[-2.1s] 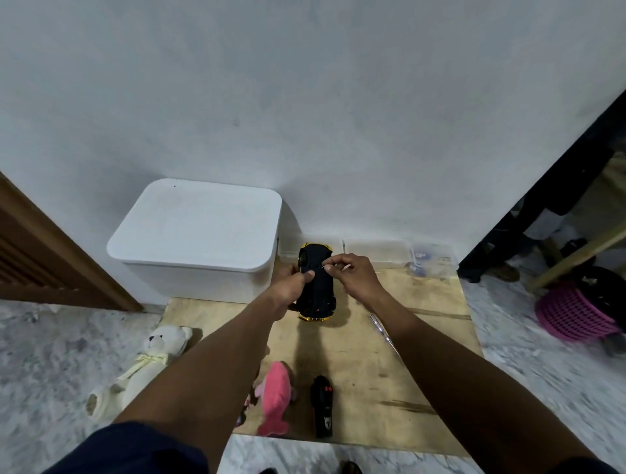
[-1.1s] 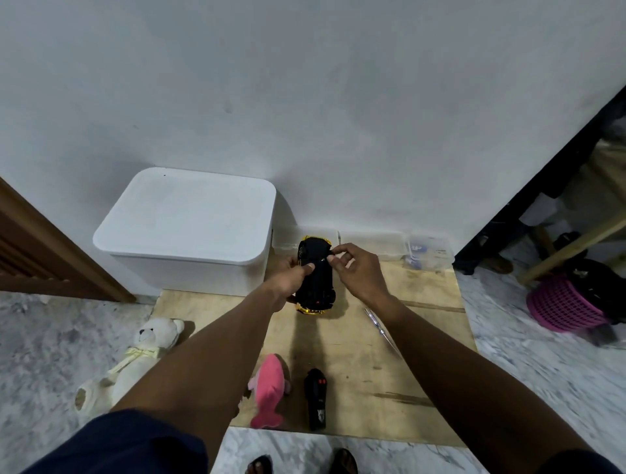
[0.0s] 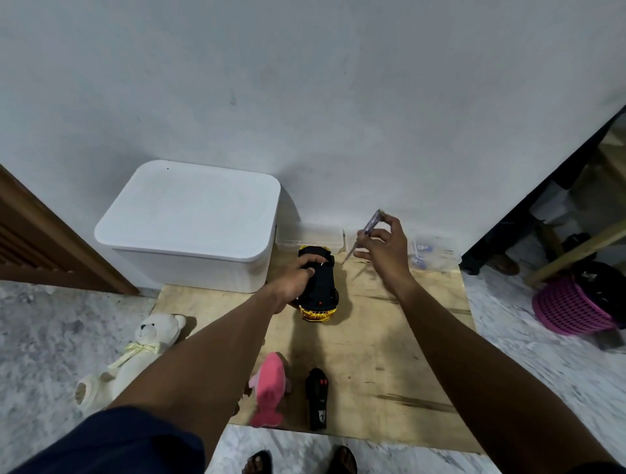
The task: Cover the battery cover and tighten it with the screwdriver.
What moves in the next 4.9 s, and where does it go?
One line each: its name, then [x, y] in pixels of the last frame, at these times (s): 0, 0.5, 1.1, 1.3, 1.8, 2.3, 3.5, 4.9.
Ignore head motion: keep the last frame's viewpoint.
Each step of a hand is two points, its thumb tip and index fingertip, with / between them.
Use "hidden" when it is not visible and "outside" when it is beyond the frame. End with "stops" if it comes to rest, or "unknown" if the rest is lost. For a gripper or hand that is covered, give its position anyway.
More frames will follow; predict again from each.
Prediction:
clear-handled screwdriver: [363, 236] [348, 227] [343, 229] [339, 229] [336, 225] [334, 222] [330, 228] [334, 224]
left hand: [308, 270]/[326, 261] [307, 267]/[326, 259] [309, 269]/[325, 260] [310, 269]/[326, 261] [320, 259]/[325, 258] stops
right hand: [361, 235]/[374, 218] [347, 233]/[366, 197] [346, 233]/[357, 193] [343, 235]/[352, 195] [338, 230]/[350, 188] [336, 227]/[349, 187] [330, 237]/[340, 201] [339, 222]/[345, 191]

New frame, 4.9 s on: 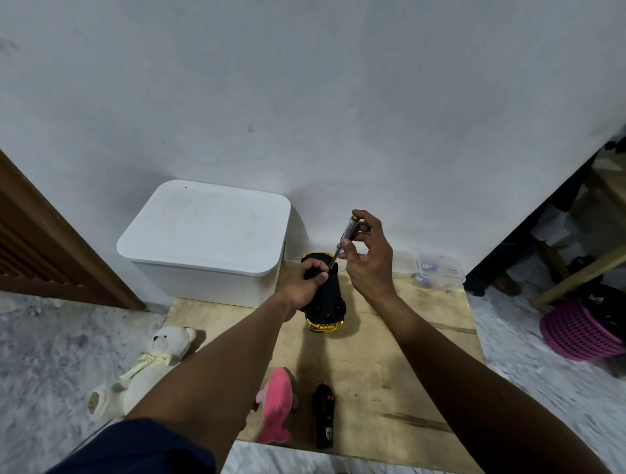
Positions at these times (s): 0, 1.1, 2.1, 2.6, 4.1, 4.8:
clear-handled screwdriver: [344, 240] [338, 245] [331, 245] [334, 243] [328, 247] [328, 242]
left hand: [326, 271]/[328, 271] [324, 274]/[326, 275] [318, 276]/[322, 269] [313, 279]/[318, 264] stops
right hand: [347, 239]/[353, 210] [344, 244]/[345, 218] [332, 245]/[332, 221] [333, 245]/[336, 220] [328, 247]/[331, 220] [328, 246]/[329, 215]

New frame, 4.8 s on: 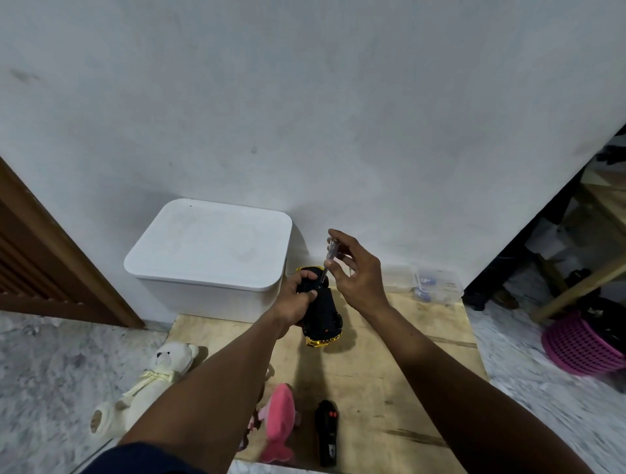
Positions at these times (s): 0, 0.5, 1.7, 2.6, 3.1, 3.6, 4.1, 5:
gold toy car: [320, 307] [319, 308] [318, 304] [321, 301] [320, 293] [316, 287] [324, 291] [318, 305]
clear-handled screwdriver: [330, 258] [334, 257] [331, 251] [336, 248] [341, 243] [354, 241] [359, 245] [378, 258]
left hand: [312, 293]/[317, 278] [312, 292]/[317, 278] [309, 287]/[315, 273] [314, 285]/[320, 270] [313, 285]/[310, 251] [324, 278]/[319, 267] [330, 285]/[320, 267] [343, 296]/[314, 276]
right hand: [329, 262]/[330, 232] [332, 261]/[339, 226] [329, 254]/[333, 223] [334, 254]/[337, 219] [339, 246]/[346, 217] [349, 244]/[365, 214] [355, 245]/[373, 215] [378, 256]/[394, 230]

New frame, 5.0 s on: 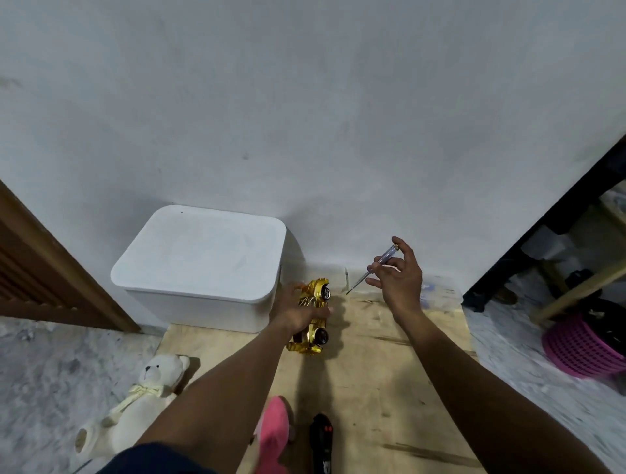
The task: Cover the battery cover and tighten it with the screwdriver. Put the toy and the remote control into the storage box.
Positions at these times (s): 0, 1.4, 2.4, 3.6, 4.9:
gold toy car: [312, 317] [301, 352] stops
clear-handled screwdriver: [374, 268] [326, 274] [328, 285] hidden hidden
white storage box lid: [202, 252] [202, 252] [202, 252] [202, 252] [215, 255]
clear plastic case lid: hidden [316, 273] [319, 256] [317, 275] hidden
left hand: [338, 308]/[309, 285] [306, 287]/[307, 265] [302, 260]/[307, 251] [302, 293]/[306, 270] [140, 252]/[128, 251]
right hand: [374, 266]/[390, 239] [327, 288]/[326, 269] [336, 289]/[327, 281] [336, 289]/[330, 280] [265, 248]/[285, 248]

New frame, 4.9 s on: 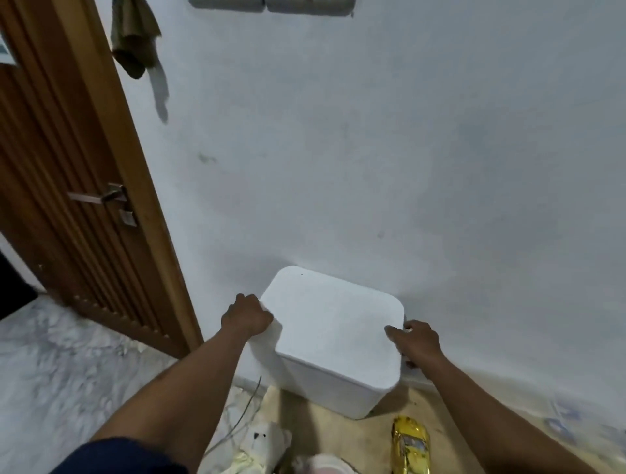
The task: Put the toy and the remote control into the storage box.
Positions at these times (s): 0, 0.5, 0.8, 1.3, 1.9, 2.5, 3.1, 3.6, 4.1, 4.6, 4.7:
white storage box lid: [333, 325] [332, 326] [332, 325] [328, 320] [325, 306] [407, 337] outside outside outside stops
left hand: [269, 310]/[255, 306] [257, 296]/[251, 309] unknown
right hand: [386, 328]/[401, 331] [389, 322]/[396, 334] [391, 327]/[396, 335] [390, 323]/[398, 333] [394, 314]/[396, 316] [492, 351]/[491, 354] outside outside outside outside/[344, 452] outside/[331, 457]

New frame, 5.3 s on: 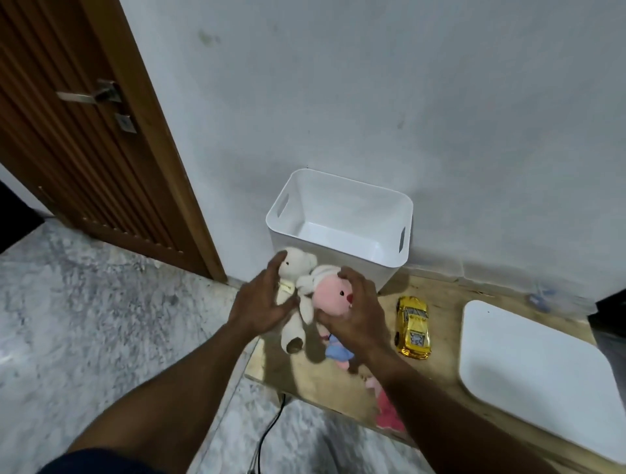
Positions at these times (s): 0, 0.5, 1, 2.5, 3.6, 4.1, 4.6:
white teddy bear: [291, 296] [329, 202] [315, 232] stops
pink plush doll in blue dress: [335, 311] [368, 214] [349, 244] stops
pink fish plush: [387, 407] [387, 407] [387, 407] [377, 312] [323, 237] stops
black remote control: [436, 405] [436, 405] [436, 405] [432, 339] [355, 249] hidden hidden
left hand: [302, 293]/[283, 249] [341, 203]/[325, 167] [327, 207]/[312, 182] [397, 327]/[383, 291] [327, 213]/[317, 196] [435, 226]/[437, 223] [495, 341]/[469, 336]
right hand: [313, 313]/[338, 272] [351, 202]/[374, 180] [359, 203]/[374, 189] [424, 323]/[425, 312] [361, 202]/[373, 203] [514, 246]/[507, 254] [622, 388]/outside

